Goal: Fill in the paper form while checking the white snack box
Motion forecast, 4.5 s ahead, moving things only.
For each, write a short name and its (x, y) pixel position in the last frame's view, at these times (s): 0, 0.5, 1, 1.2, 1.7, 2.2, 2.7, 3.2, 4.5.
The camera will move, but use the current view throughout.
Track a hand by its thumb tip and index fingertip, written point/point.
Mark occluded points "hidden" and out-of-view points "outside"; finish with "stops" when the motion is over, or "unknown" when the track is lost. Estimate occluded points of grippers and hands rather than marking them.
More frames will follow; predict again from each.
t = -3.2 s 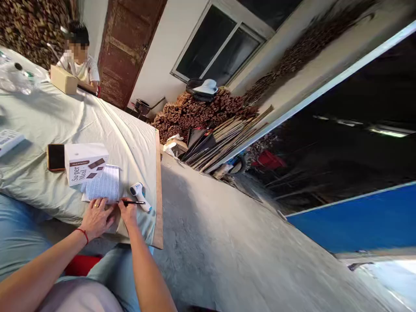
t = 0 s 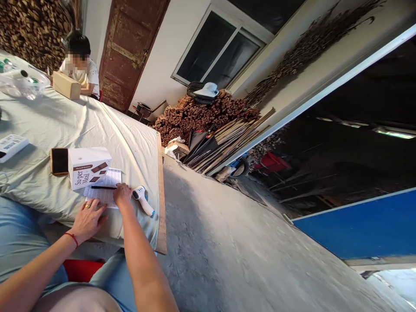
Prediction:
black pen: (104, 187) (104, 187) (104, 187) (104, 187) (104, 187) (104, 187) (104, 187) (104, 187) (140, 214)
white and blue infrared thermometer: (144, 200) (142, 199) (129, 188) (105, 191) (96, 191) (97, 191) (126, 189) (141, 194) (141, 193)
left hand: (102, 214)/(106, 207) (76, 184)/(64, 174) (75, 177)/(68, 170) (74, 177)/(72, 172) (74, 178)/(71, 172) (79, 181)/(71, 173) (80, 183)/(69, 169) (77, 183)/(65, 170) (117, 219)/(118, 209)
right hand: (119, 189)/(115, 187) (148, 209)/(146, 209) (125, 192)/(124, 194) (107, 192)/(102, 199) (94, 193)/(94, 198) (95, 194)/(92, 200) (123, 195)/(126, 190) (124, 192)/(124, 185) (122, 207)/(121, 209)

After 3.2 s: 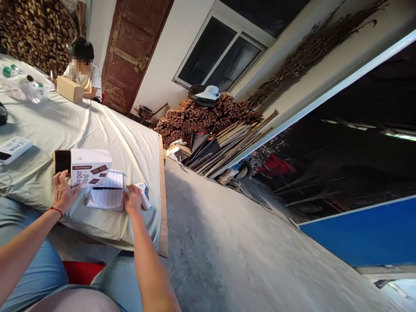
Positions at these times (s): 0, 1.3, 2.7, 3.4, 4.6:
black pen: (107, 188) (142, 215) stops
left hand: (80, 184)/(68, 172) (118, 221)/(120, 211) stops
right hand: (126, 194)/(126, 187) (124, 209)/(123, 211) stops

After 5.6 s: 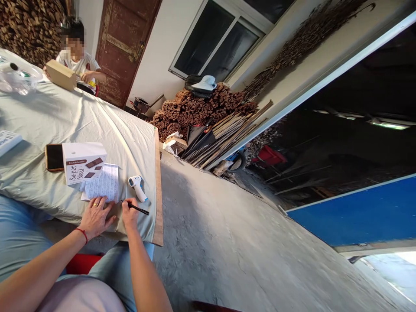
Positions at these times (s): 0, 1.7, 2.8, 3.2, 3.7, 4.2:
white Super Meal snack box: (84, 163) (84, 163) (96, 141) stops
black pen: (137, 208) (136, 205) (136, 205) (132, 206) (129, 208) (119, 206)
right hand: (125, 201)/(125, 204) (128, 197)/(126, 195) (130, 194)/(127, 194) (130, 193)/(126, 192) (123, 197)/(128, 190) (117, 188)/(112, 189)

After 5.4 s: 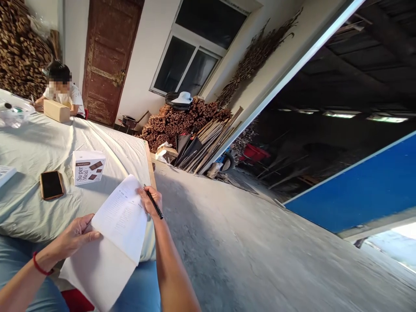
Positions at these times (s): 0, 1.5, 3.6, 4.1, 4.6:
paper form booklet: (109, 243) (111, 243) (124, 243) (123, 240) (120, 238)
black pen: (153, 203) (148, 254) (182, 224) (182, 227) (181, 230)
right hand: (138, 188)/(141, 196) (132, 227)/(131, 221) (163, 211)/(159, 218) unknown

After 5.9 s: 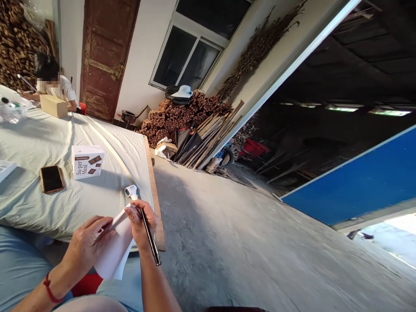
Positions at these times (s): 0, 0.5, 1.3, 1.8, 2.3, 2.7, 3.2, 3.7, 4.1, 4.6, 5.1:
paper form booklet: (116, 244) (106, 225) (103, 221) (106, 218) (100, 225) (100, 215) (100, 237) (109, 216) (108, 223) (105, 212) (105, 207)
black pen: (150, 236) (131, 243) (151, 224) (152, 227) (151, 230) (144, 219) (143, 215) (149, 229) (153, 229) (156, 207) (122, 200)
left hand: (114, 230)/(115, 223) (104, 215)/(100, 215) (85, 210)/(85, 201) (88, 211)/(85, 195) unknown
right hand: (125, 207)/(128, 206) (112, 218)/(121, 207) (128, 206)/(123, 203) (127, 208)/(122, 205) (127, 209)/(124, 206) (126, 202)/(124, 195) (120, 203)/(119, 207) (122, 212)/(122, 206) (122, 218)/(123, 211) (122, 192)/(125, 188) (114, 200)/(119, 196)

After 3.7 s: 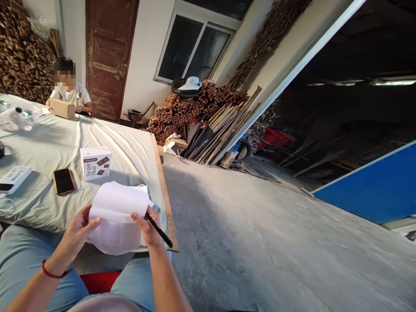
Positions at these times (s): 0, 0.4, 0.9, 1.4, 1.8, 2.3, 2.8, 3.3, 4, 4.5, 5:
paper form booklet: (118, 217) (117, 224) (114, 213) (115, 207) (118, 205) (118, 210) (118, 211) (116, 211) (119, 214) stops
black pen: (158, 230) (162, 229) (164, 206) (131, 199) (132, 202) (135, 213) (131, 217) (126, 220) (146, 201) (139, 194) (147, 193)
white and blue infrared thermometer: (150, 201) (150, 201) (150, 201) (150, 201) (150, 201) (150, 201) (150, 201) (150, 201) (149, 186) (148, 178) (149, 183)
left hand: (103, 215)/(103, 207) (104, 218)/(106, 218) (102, 200)/(100, 197) (103, 204)/(99, 193) (123, 219)/(123, 202) (121, 220)/(121, 203) (119, 225)/(120, 207) (105, 209)/(106, 200) (105, 210)/(108, 200) (108, 198)/(109, 189) (109, 197)/(110, 188)
right hand: (130, 213)/(130, 206) (130, 218)/(131, 212) (128, 193)/(131, 188) (123, 200)/(128, 196) (129, 195)/(132, 188) (132, 203)/(129, 198) (130, 210)/(126, 201) (128, 211)/(124, 204) (148, 197)/(149, 190) (140, 186)/(142, 182) (150, 200)/(153, 195)

